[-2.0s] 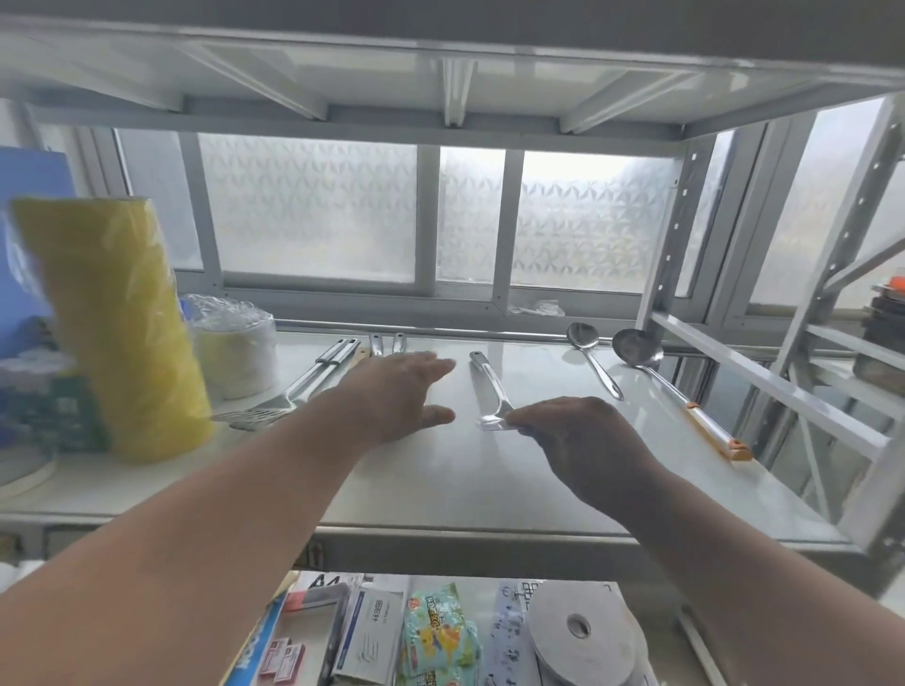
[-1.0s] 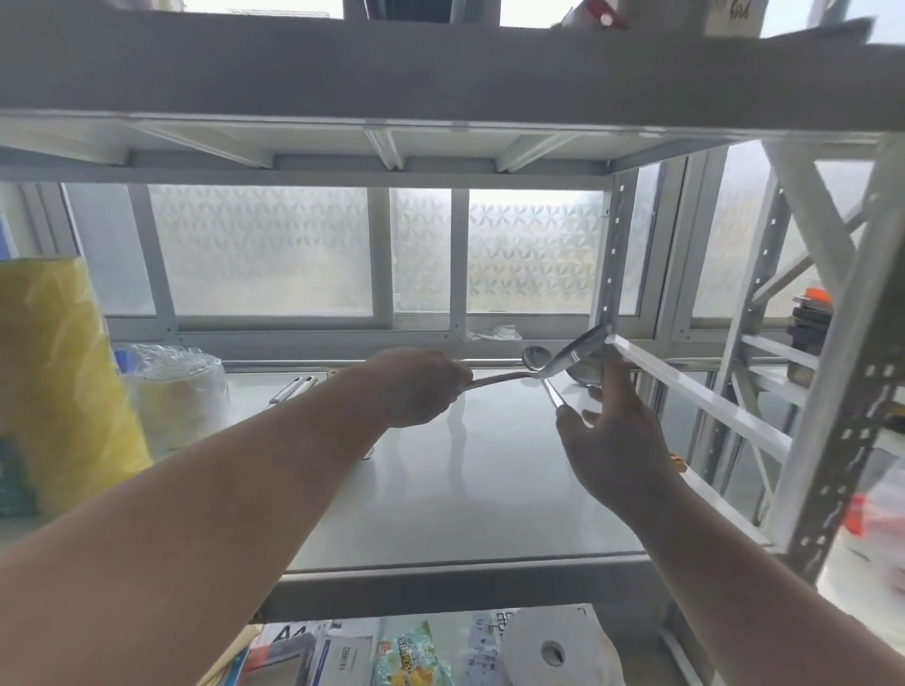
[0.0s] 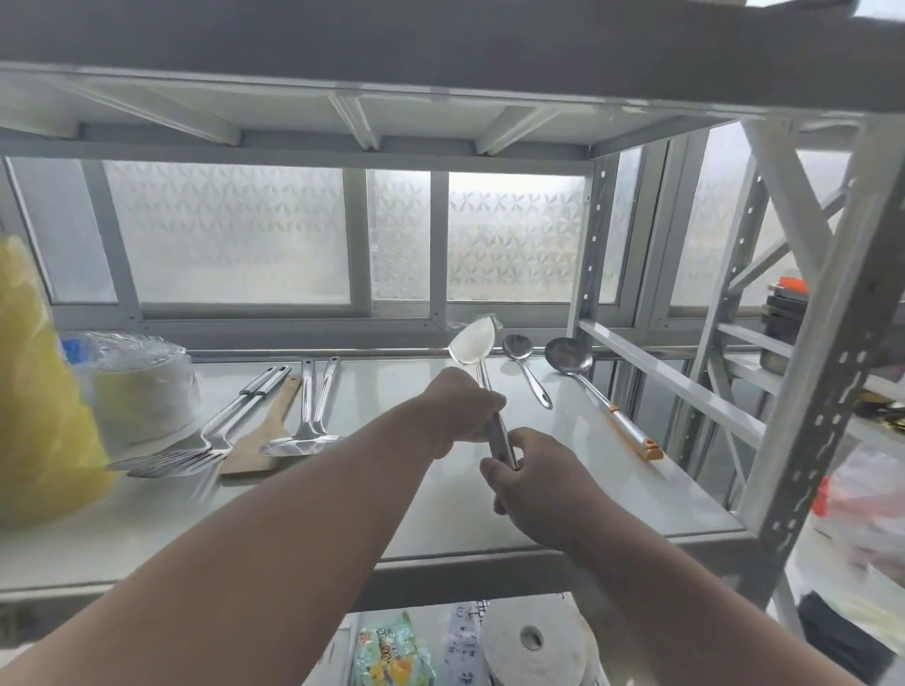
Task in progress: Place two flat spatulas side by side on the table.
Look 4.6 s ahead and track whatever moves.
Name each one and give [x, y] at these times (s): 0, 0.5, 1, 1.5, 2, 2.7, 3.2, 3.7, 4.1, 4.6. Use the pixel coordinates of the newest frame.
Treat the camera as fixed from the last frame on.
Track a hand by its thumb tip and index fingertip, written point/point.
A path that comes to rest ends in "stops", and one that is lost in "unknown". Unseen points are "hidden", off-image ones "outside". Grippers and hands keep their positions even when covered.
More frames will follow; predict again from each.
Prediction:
left hand: [497, 405]/[491, 412] [516, 412]/[495, 420] [502, 400]/[501, 390] [507, 407]/[503, 394] [494, 398]/[494, 390] [481, 390]/[486, 399] [483, 389]/[485, 391] [482, 381]/[485, 382] [465, 371]/[466, 376] [318, 438]/[320, 451]
right hand: [489, 454]/[495, 461] [507, 458]/[532, 478] [510, 454]/[505, 441] [509, 458]/[498, 434] [505, 453]/[501, 438] [500, 447]/[488, 416] [499, 446]/[492, 412] [501, 445]/[498, 400] [498, 442]/[491, 395] [305, 474]/[303, 429]

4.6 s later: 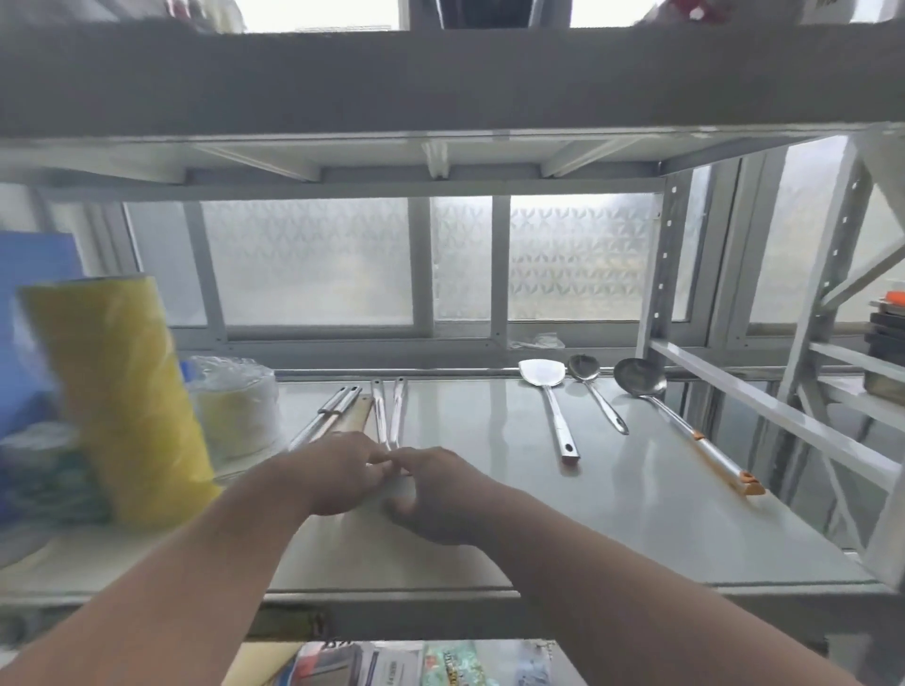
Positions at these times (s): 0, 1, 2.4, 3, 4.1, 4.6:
flat steel spatula: [382, 433] [422, 443] [507, 403] [494, 428] [492, 414] [495, 409]
left hand: [398, 460]/[398, 473] [416, 417]/[409, 422] [519, 414]/[507, 407] [493, 429]/[500, 435] [492, 406]/[497, 402] [490, 408]/[498, 411]
right hand: [388, 496]/[383, 451] [443, 474]/[470, 412] [527, 433]/[518, 466] [509, 486]/[504, 497] [497, 468]/[501, 457] [502, 462]/[505, 454]

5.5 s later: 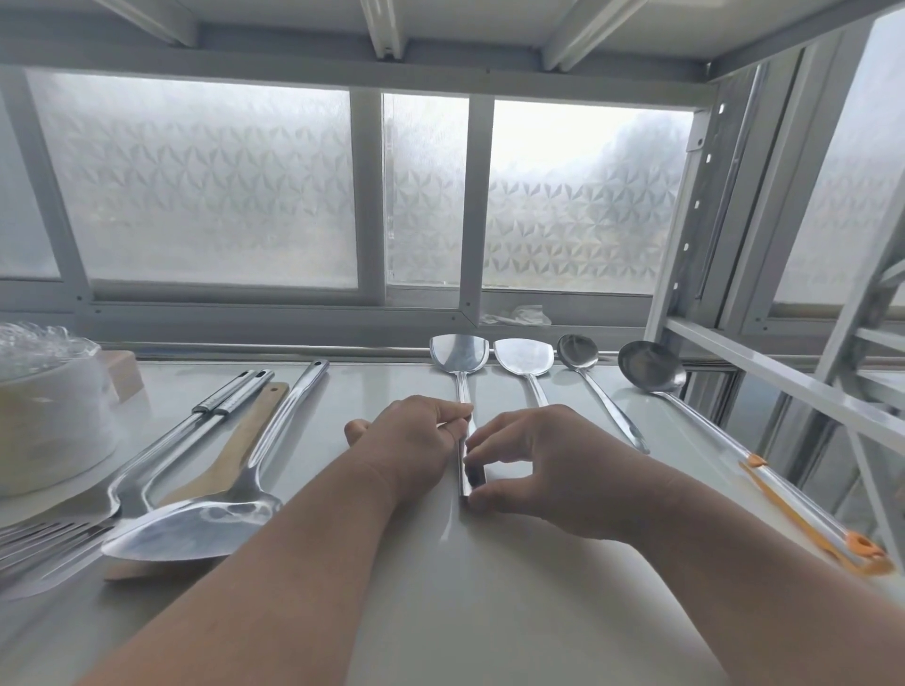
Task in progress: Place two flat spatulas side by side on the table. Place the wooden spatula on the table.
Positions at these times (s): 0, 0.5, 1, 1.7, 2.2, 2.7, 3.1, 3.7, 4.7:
flat steel spatula: [259, 455] [259, 455] [259, 455] [259, 455] [168, 462] [244, 412] [404, 289] [397, 257] [382, 450]
left hand: [455, 408]/[471, 404] [454, 408]/[470, 404] [457, 409]/[471, 401] [313, 400]/[334, 396] [89, 595]/[121, 575] [173, 428]/[202, 427] [203, 209]/[219, 216] [403, 299]/[380, 280] [393, 436]/[390, 439]
right hand: [467, 502]/[475, 491] [469, 501]/[479, 491] [472, 499]/[477, 485] [297, 539]/[322, 463] [170, 559]/[157, 581] [232, 445]/[233, 430] [496, 380]/[536, 290] [490, 430]/[488, 434] [350, 578]/[364, 568]

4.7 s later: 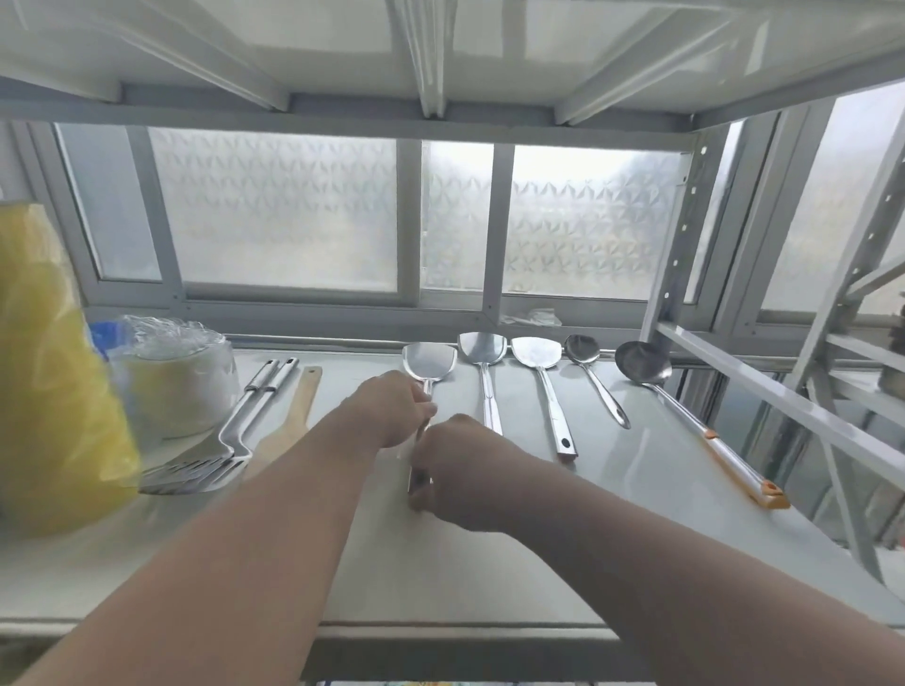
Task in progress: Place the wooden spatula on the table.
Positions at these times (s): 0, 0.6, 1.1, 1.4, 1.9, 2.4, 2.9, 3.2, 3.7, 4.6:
flat steel spatula: [426, 417] [426, 403] [427, 398] [427, 396] [428, 394] stops
wooden spatula: [290, 426] [290, 426] [290, 426] [290, 426] [290, 426] [290, 426] [290, 426] [290, 426] [288, 433] [356, 415]
left hand: [435, 407]/[431, 410] [424, 402]/[446, 388] [428, 385]/[432, 373] [425, 383]/[431, 374] [423, 383]/[433, 370] [425, 382]/[433, 368] [415, 370]/[416, 354] [376, 381]/[381, 355] [266, 468]/[278, 430] [346, 426]/[361, 420]
right hand: [414, 489]/[421, 487] [412, 470]/[419, 457] [416, 458]/[409, 432] [415, 455]/[411, 436] [414, 452]/[414, 434] [415, 448]/[418, 431] [415, 431]/[419, 392] [389, 433]/[398, 386] [262, 485]/[287, 448] [408, 433]/[390, 438]

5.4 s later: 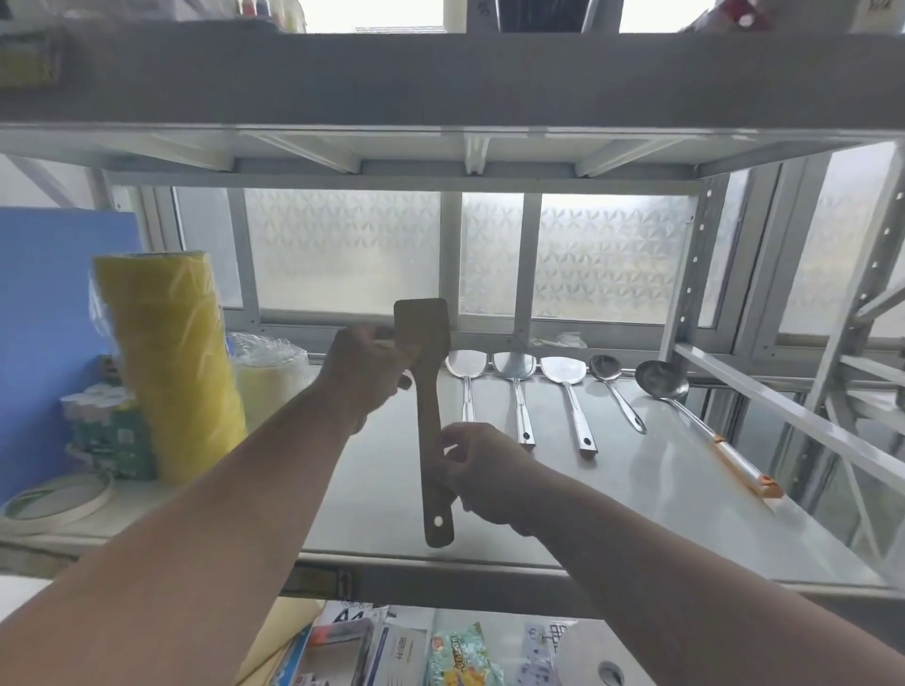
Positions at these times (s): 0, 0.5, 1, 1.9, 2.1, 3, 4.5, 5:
wooden spatula: [428, 417] [422, 458] [417, 436] [419, 417] [421, 416] [423, 417] [423, 412] [425, 409]
left hand: [418, 350]/[409, 345] [416, 439]/[406, 429] [414, 413]/[406, 409] [421, 404]/[427, 398] [423, 404]/[430, 395] [423, 400]/[430, 395] [420, 399]/[426, 393] [363, 428]/[335, 433]
right hand: [430, 455]/[427, 460] [402, 524]/[405, 494] [447, 489]/[421, 500] [433, 457]/[407, 461] [434, 456]/[409, 461] [428, 448]/[413, 457] [415, 427]/[417, 441] [416, 433]/[415, 429]

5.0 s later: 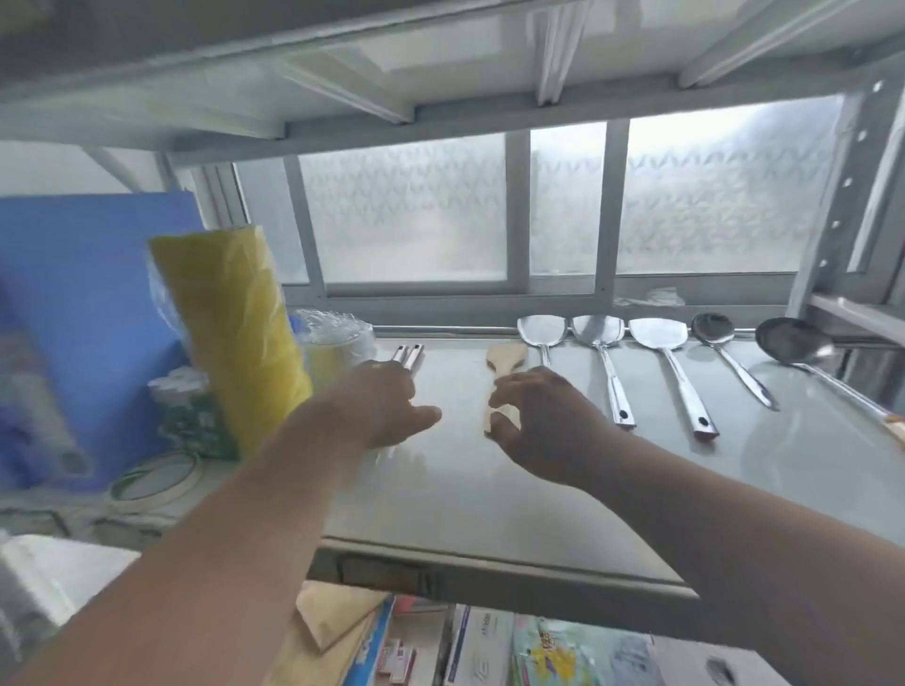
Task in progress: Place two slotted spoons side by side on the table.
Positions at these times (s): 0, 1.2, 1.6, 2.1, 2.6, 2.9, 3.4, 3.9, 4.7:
slotted steel turner: [387, 382] [570, 308] [567, 318] [479, 410] [456, 430] [445, 404] [453, 384] [457, 379] [463, 375]
left hand: [436, 409]/[406, 414] [462, 241]/[475, 267] [564, 327]/[569, 345] [496, 393]/[479, 432] [453, 408]/[452, 434] [450, 391]/[454, 393] [444, 382]/[451, 395] [454, 386]/[466, 375] [456, 380]/[463, 371]
right hand: [495, 415]/[493, 409] [694, 347]/[658, 325] [589, 417]/[571, 407] [498, 477]/[488, 436] [443, 478]/[439, 476] [426, 492]/[427, 473] [445, 431]/[457, 444] [446, 423]/[444, 438] [450, 406]/[448, 425]

